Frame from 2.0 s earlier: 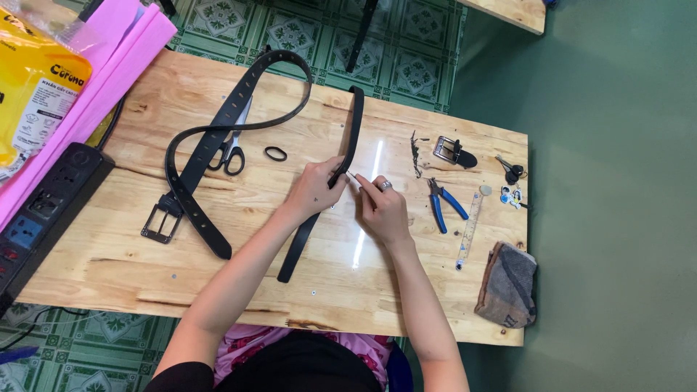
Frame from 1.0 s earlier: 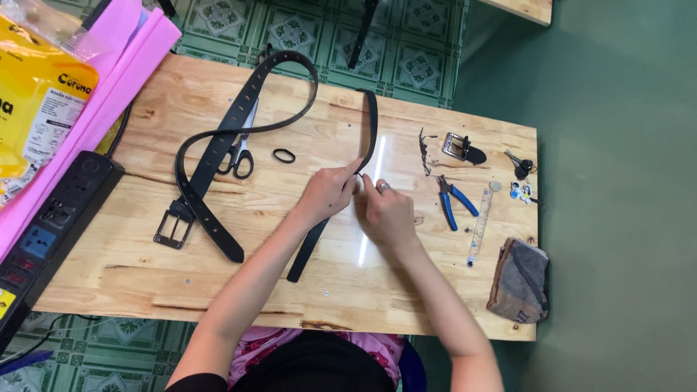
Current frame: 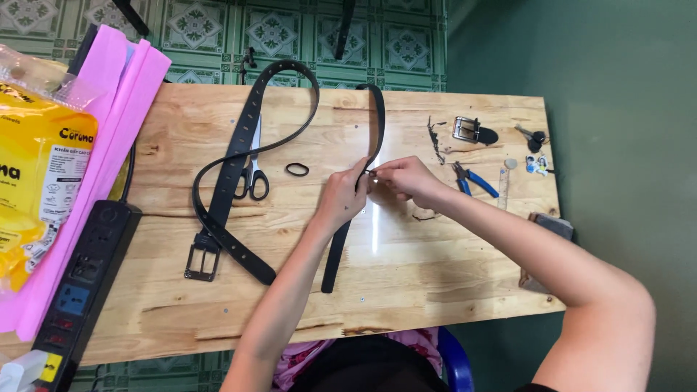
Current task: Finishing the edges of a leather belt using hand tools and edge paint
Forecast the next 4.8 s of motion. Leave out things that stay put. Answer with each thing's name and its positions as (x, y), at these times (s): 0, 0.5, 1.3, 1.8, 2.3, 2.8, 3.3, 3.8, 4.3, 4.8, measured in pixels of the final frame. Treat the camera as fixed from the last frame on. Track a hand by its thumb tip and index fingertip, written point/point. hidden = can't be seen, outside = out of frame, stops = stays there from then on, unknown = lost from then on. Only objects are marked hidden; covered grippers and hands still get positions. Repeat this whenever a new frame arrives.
black leather strap without buckle: (362, 174) (364, 176) (360, 172) (357, 168) (356, 168) (358, 168) (357, 169) (366, 176) (397, 200) (401, 198)
green-handled screwdriver: (379, 172) (383, 176) (380, 172) (375, 169) (381, 165) (378, 165) (377, 168) (394, 177) (413, 204) (432, 199)
left hand: (366, 178)/(372, 159) (369, 181)/(374, 167) (365, 176)/(371, 160) (360, 171)/(366, 156) (360, 169)/(365, 151) (361, 172)/(365, 153) (364, 173)/(368, 153) (372, 179)/(378, 158) (403, 206)/(406, 186) (406, 204)/(408, 181)
right hand: (378, 171)/(371, 171) (396, 179)/(393, 178) (387, 182)/(386, 175) (383, 173)/(379, 171) (380, 171)/(378, 165) (378, 161)/(375, 167) (386, 174)/(388, 172) (391, 182)/(392, 178) (421, 211)/(417, 207) (420, 199)/(417, 191)

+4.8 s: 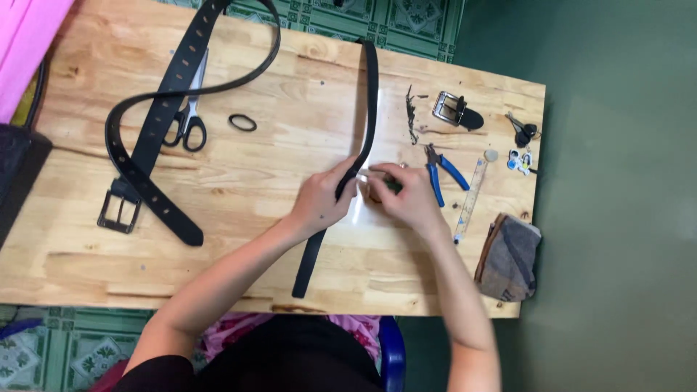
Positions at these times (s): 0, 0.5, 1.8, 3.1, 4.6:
black leather strap without buckle: (350, 174) (347, 158) (338, 168) (336, 165) (356, 170)
green-handled screwdriver: (383, 181) (380, 179) (366, 180) (380, 177) (364, 187)
left hand: (354, 181)/(360, 156) (345, 172)/(353, 148) (344, 171)/(350, 153) (341, 167)/(345, 156) (364, 194)/(356, 189)

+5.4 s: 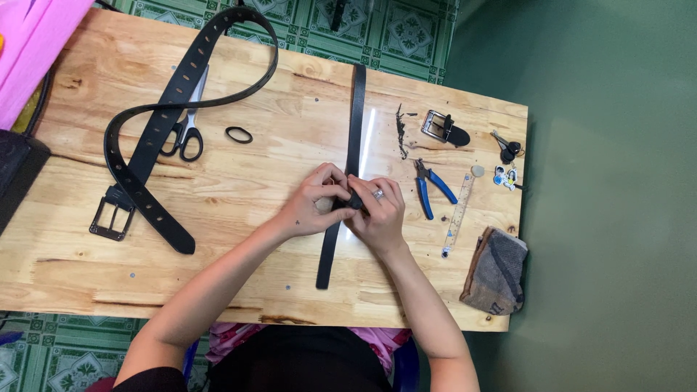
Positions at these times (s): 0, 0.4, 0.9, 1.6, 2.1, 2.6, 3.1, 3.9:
black leather strap without buckle: (348, 183) (348, 184) (348, 185) (345, 189) (325, 181) (321, 181) (319, 181) (327, 180)
green-handled screwdriver: (355, 199) (350, 199) (349, 197) (349, 195) (366, 179) stops
blue-handled cutting pliers: (429, 183) (429, 183) (429, 183) (429, 183) (429, 183) (415, 192) (419, 190) (364, 190)
left hand: (357, 210)/(350, 202) (346, 194)/(341, 203) (333, 176)/(348, 186) (354, 204)/(350, 194) (335, 186)/(334, 175) (332, 182)/(335, 181) (327, 179)/(334, 184) (338, 182)/(340, 171)
right hand: (341, 201)/(348, 181) (344, 196)/(344, 179) (338, 197)/(349, 176) (347, 199)/(349, 170) (402, 178)/(401, 173) (401, 194)/(421, 192) (412, 194)/(427, 185) (363, 194)/(370, 188)

